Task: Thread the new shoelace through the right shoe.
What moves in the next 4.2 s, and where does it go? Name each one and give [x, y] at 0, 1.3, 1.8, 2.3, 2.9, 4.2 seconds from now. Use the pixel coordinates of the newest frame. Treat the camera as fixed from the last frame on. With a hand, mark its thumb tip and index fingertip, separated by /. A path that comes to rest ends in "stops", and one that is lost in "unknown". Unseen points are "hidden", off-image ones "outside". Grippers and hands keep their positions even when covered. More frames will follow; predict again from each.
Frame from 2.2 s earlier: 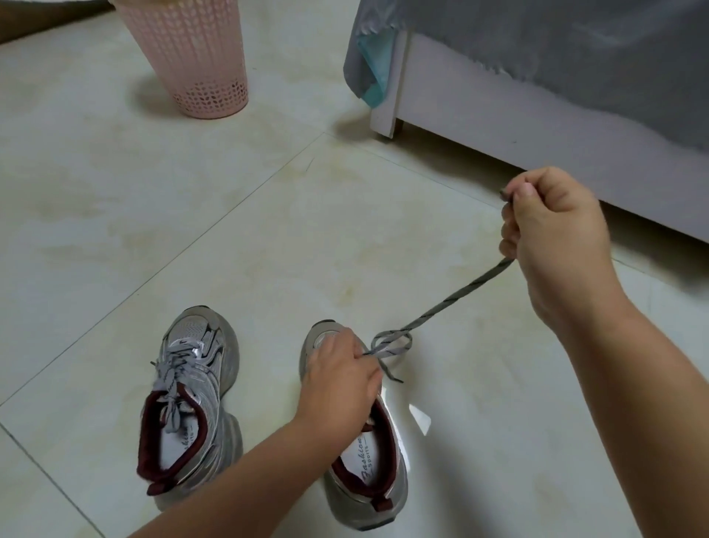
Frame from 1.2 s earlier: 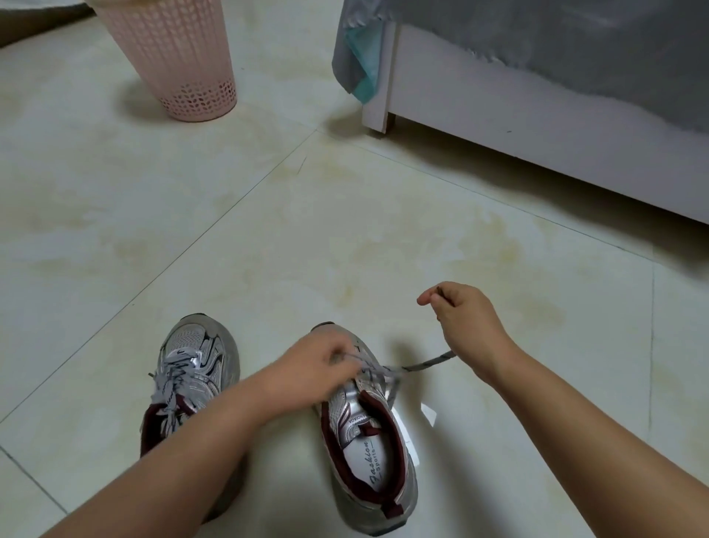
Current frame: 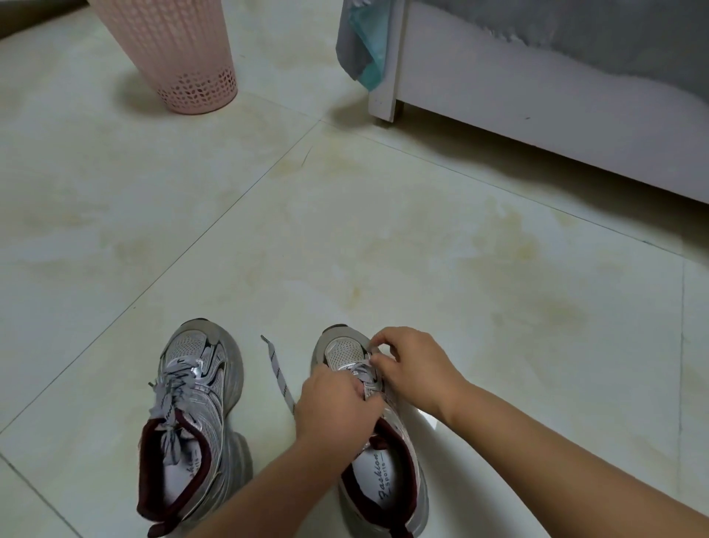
grey striped shoelace: [360, 375] [365, 379] [373, 382] [335, 400] [331, 446] [336, 397]
left hand: [374, 387]/[364, 400] [361, 387]/[370, 381] [353, 391]/[365, 402] [312, 327]/[309, 336] [350, 405]/[326, 446] [342, 372]/[344, 384]
right hand: [373, 347]/[365, 341] [373, 390]/[373, 391] [364, 408]/[381, 387] [402, 420]/[401, 401] [405, 425]/[393, 412] [328, 397]/[333, 410]

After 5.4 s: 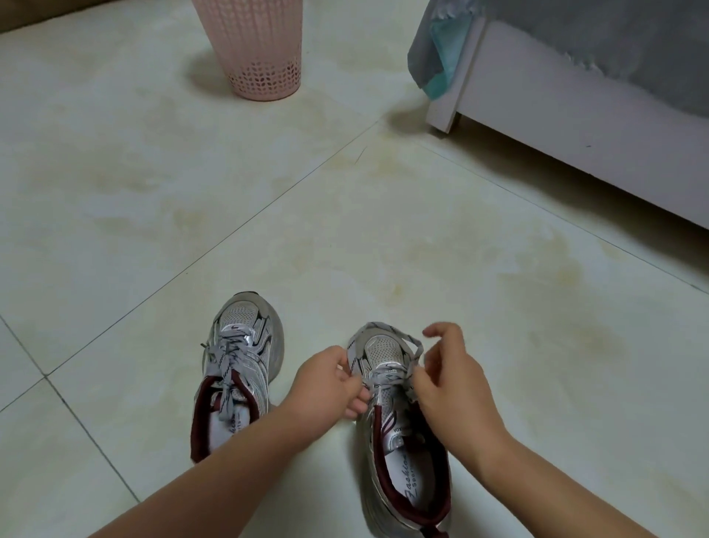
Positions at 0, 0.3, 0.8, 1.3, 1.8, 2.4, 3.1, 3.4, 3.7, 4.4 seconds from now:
grey striped shoelace: [388, 375] [387, 375] [388, 370] [388, 368] [388, 366] [385, 371] [381, 371] [390, 367] [413, 382] [440, 378]
silver sneaker with maroon lining: [399, 430] [399, 430] [396, 424] [397, 424] [397, 424] [396, 426] [390, 429] [381, 431] [383, 430] [394, 439]
left hand: [354, 377]/[352, 377] [364, 381]/[358, 378] [365, 383]/[375, 379] [363, 385]/[371, 380] [371, 379]/[378, 384] [370, 384]/[365, 399] [395, 436]/[368, 401] [353, 416]/[349, 402] [366, 388]/[345, 381] [415, 427]/[402, 426]
right hand: [416, 365]/[415, 333] [406, 382]/[399, 378] [370, 398]/[392, 415] [376, 398]/[399, 413] [395, 397]/[385, 407] [384, 395]/[376, 399] [382, 378]/[389, 397] [430, 322]/[433, 346] [494, 267]/[503, 291] [539, 263]/[531, 271]

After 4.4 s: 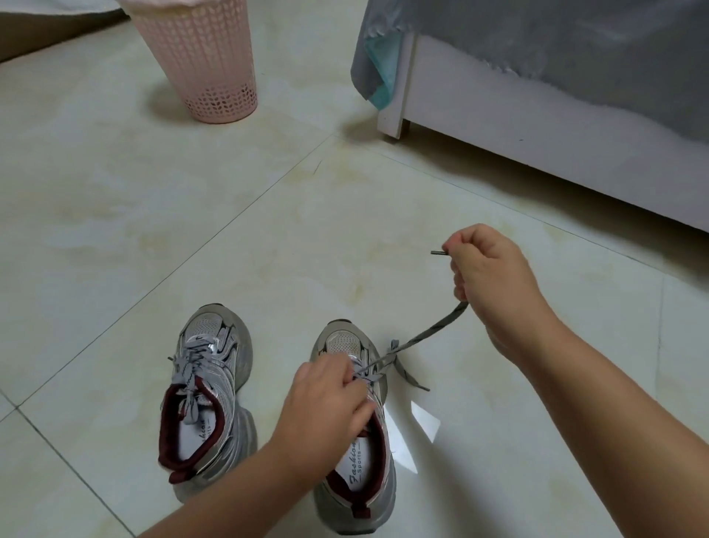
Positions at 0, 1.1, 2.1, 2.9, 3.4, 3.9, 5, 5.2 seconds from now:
grey striped shoelace: [382, 361] [346, 378] [348, 370] [363, 379] [342, 383] [333, 382] [329, 376] [340, 376]
left hand: [370, 411]/[355, 410] [247, 344]/[241, 346] [363, 403]/[363, 403] [339, 387]/[351, 397] [318, 380]/[316, 381] [307, 297]/[297, 311] [329, 344]/[325, 355] [302, 364]/[299, 378]
right hand: [455, 247]/[445, 254] [393, 363]/[382, 369] [371, 379]/[357, 374] [360, 399]/[377, 400] [370, 423]/[378, 433] [367, 425]/[378, 422] [339, 352]/[351, 371] [385, 346]/[381, 362]

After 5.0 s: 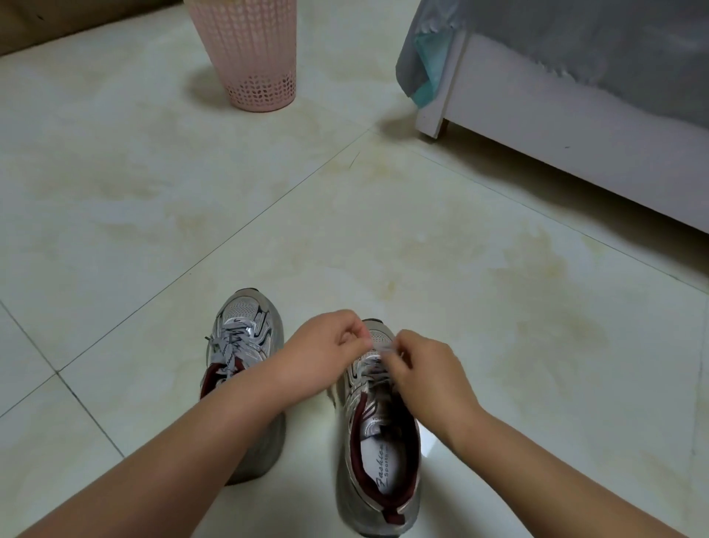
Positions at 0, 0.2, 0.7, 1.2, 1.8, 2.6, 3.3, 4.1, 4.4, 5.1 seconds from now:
grey striped shoelace: [370, 368] [378, 370] [367, 367] [369, 382] [379, 377] [369, 371] [400, 370] [414, 353] [393, 375] [388, 375]
silver sneaker with maroon lining: [377, 427] [377, 427] [377, 427] [371, 413] [371, 413] [376, 420] [381, 422] [391, 422] [396, 419] [391, 422]
left hand: [372, 336]/[368, 347] [341, 354]/[336, 368] [334, 367]/[337, 371] [346, 377]/[353, 377] [349, 372]/[353, 373] [355, 397]/[345, 378] [350, 396]/[344, 383] [404, 376]/[399, 384] [348, 329]/[352, 356] [408, 400]/[397, 407]
right hand: [381, 345]/[392, 365] [424, 344]/[420, 360] [396, 359]/[398, 343] [370, 391]/[348, 383] [372, 395]/[361, 404] [390, 355]/[384, 359] [490, 284]/[504, 289] [462, 312]/[457, 303] [462, 330]/[460, 320] [416, 386]/[407, 389]

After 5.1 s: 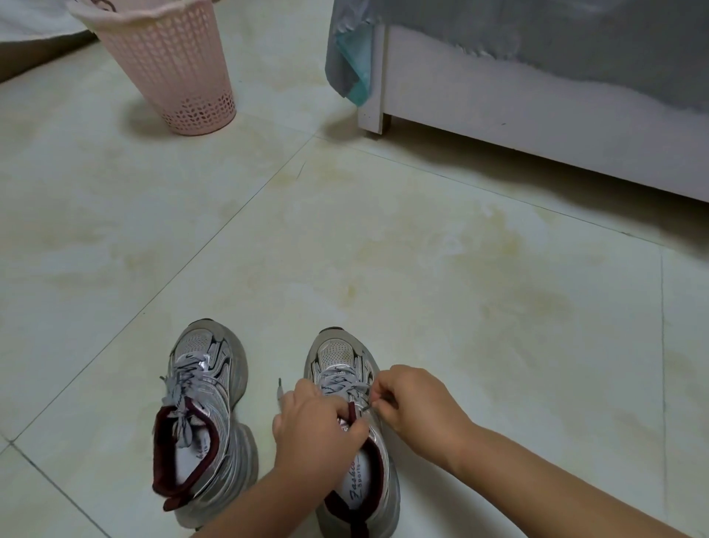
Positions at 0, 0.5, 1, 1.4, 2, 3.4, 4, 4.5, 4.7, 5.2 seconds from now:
grey striped shoelace: [346, 386] [343, 384] [342, 383] [347, 388] [319, 393] [318, 372] [318, 383] [312, 392] [313, 390] [317, 389]
silver sneaker with maroon lining: [350, 435] [349, 434] [347, 435] [346, 441] [342, 433] [345, 427] [345, 427] [337, 418] stops
left hand: [370, 407]/[359, 417] [357, 424]/[361, 415] [356, 418]/[365, 416] [345, 410]/[347, 427] [318, 374]/[321, 388] [322, 363]/[321, 354] [301, 383]/[301, 394] [307, 403]/[302, 413] [306, 403]/[301, 416] [308, 396]/[303, 409]
right hand: [375, 392]/[367, 397] [367, 386]/[363, 392] [362, 391]/[360, 395] [363, 421]/[369, 394] [376, 433]/[379, 438] [324, 363]/[337, 382] [327, 376]/[340, 371] [313, 418]/[323, 423] [320, 420]/[327, 430] [330, 411]/[336, 424]

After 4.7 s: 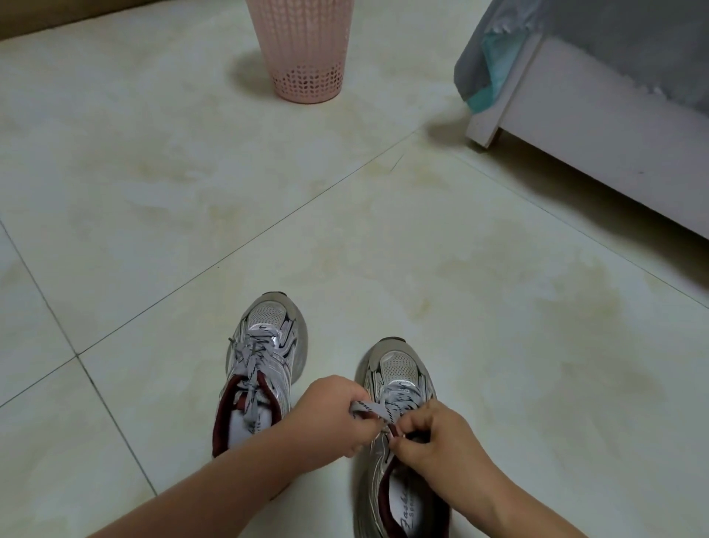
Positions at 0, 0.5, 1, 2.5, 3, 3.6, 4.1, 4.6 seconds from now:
grey striped shoelace: [390, 406] [392, 405] [394, 403] [445, 404] [415, 419] [416, 412] [411, 407] [409, 407]
silver sneaker with maroon lining: [402, 440] [403, 439] [401, 440] [405, 462] [417, 465] [421, 467] [413, 460] [413, 463]
left hand: [379, 417]/[374, 429] [381, 410]/[372, 421] [381, 424]/[381, 429] [451, 437]/[441, 433] [342, 358]/[338, 391] [430, 446]/[427, 474] [421, 455]/[423, 456] [417, 447]/[423, 465]
right hand: [388, 439]/[403, 457] [399, 431]/[414, 453] [383, 431]/[391, 447] [477, 358]/[476, 378] [465, 404]/[466, 387] [452, 431]/[437, 431] [438, 432]/[420, 428] [434, 431]/[418, 428]

